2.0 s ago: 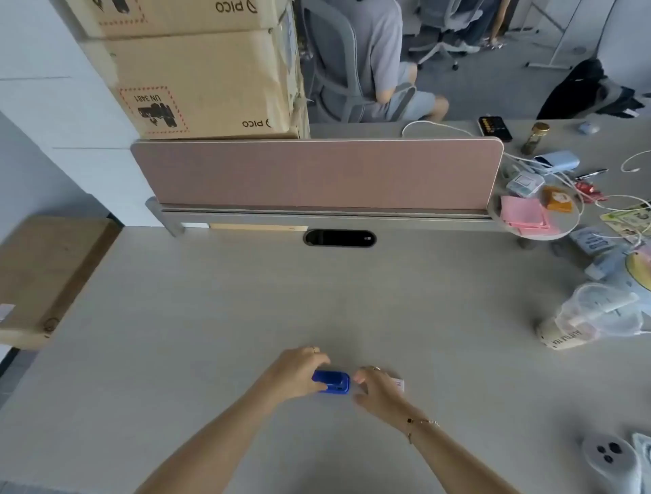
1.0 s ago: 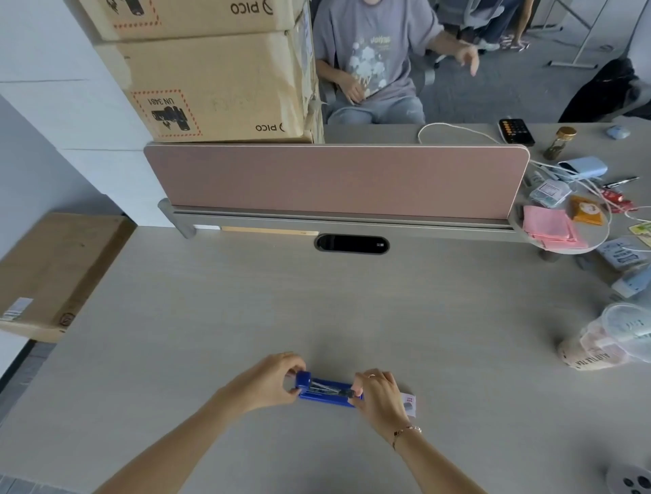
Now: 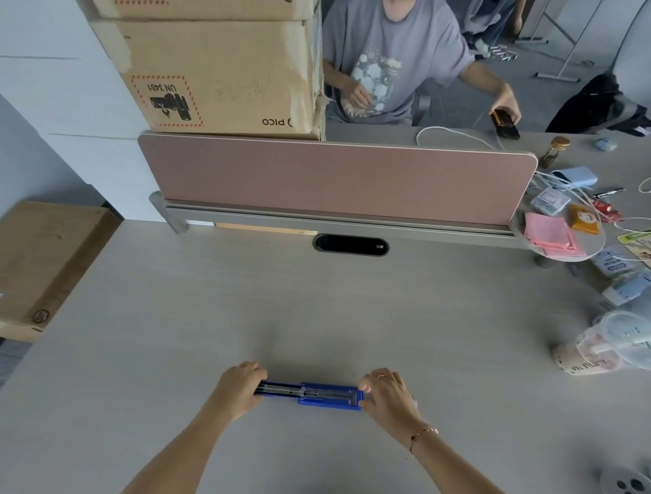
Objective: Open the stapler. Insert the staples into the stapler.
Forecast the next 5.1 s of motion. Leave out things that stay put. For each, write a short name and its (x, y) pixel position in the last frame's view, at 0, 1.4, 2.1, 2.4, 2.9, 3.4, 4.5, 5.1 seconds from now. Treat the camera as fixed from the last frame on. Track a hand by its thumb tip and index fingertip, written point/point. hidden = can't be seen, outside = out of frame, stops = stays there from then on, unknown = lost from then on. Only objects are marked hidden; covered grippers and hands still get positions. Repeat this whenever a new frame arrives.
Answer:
blue stapler: (313, 393) (287, 390) stops
small red and white staple box: hidden (413, 404) (423, 407) (423, 407) (426, 408) (421, 411) stops
strip of metal staples: hidden hidden hidden hidden (383, 405) (376, 387) (345, 394) (345, 394)
left hand: (250, 411)/(255, 397) (380, 411)/(373, 396) (378, 404)/(379, 389) (379, 402)/(380, 387) (385, 397)/(379, 394) (375, 378)/(370, 380) (333, 389)/(337, 386) (333, 391)/(338, 386)
right hand: (364, 394)/(362, 388) (426, 409)/(419, 398) (423, 416)/(424, 394) (423, 412)/(423, 393) (422, 412)/(423, 393) (385, 401)/(386, 393) (357, 404)/(357, 400) (355, 395)/(356, 391)

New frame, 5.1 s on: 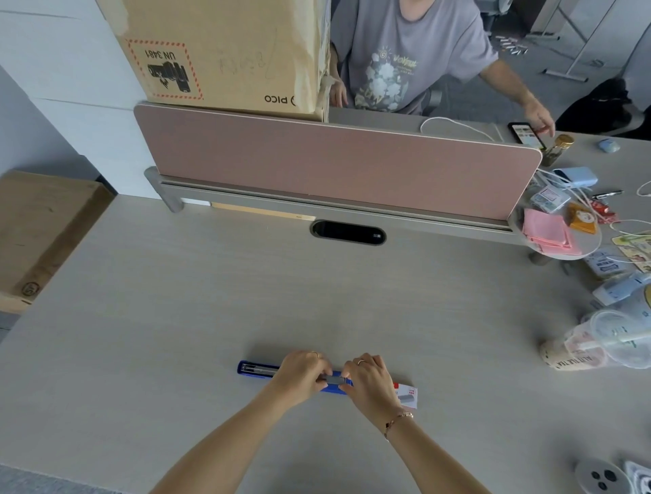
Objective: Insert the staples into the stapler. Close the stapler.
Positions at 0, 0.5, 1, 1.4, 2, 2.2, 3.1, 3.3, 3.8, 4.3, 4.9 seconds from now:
blue stapler: (274, 372) (306, 377) (301, 374) (321, 374) (329, 375) (321, 375) (321, 375) (321, 376) (322, 378) (323, 377) (351, 304)
strip of metal staples: (335, 379) (320, 377) (319, 378) hidden hidden hidden hidden hidden hidden hidden hidden
left hand: (323, 375)/(329, 370) (266, 377)/(272, 351) (242, 369)/(250, 366) (299, 371)/(306, 361) (321, 379)/(325, 365) (305, 373)/(310, 362) (300, 372)/(307, 361) (299, 370)/(306, 362) (297, 374)/(303, 366) (302, 374)/(305, 369) (332, 299)/(334, 298)
right hand: (344, 380)/(345, 376) (353, 392)/(350, 382) (348, 383)/(346, 376) (357, 389)/(350, 383) (355, 377)/(353, 365) (346, 378)/(346, 363) (346, 379)/(348, 368) (349, 380)/(348, 371) (350, 387)/(348, 373) (349, 379)/(350, 369) (377, 305)/(377, 293)

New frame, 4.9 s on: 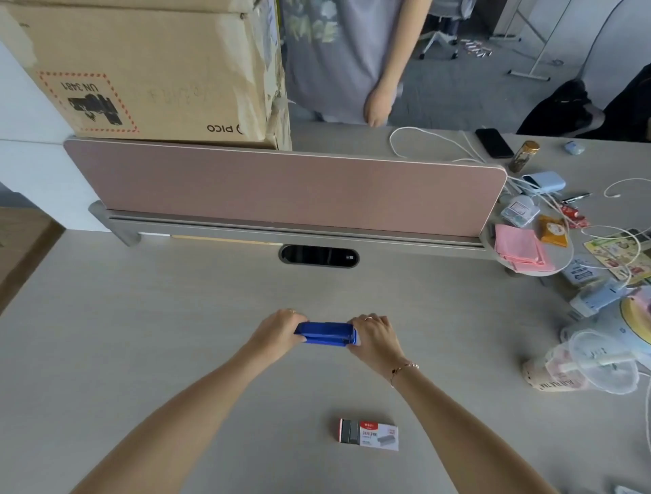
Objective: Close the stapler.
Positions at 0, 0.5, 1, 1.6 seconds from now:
blue stapler: (327, 333) (336, 279) (337, 274) (335, 271)
left hand: (301, 337)/(303, 336) (314, 282)/(313, 281) (315, 275)/(319, 263) (308, 276)/(311, 265)
right hand: (350, 339)/(349, 325) (356, 283)/(356, 272) (358, 276)/(357, 269) (367, 279)/(366, 265)

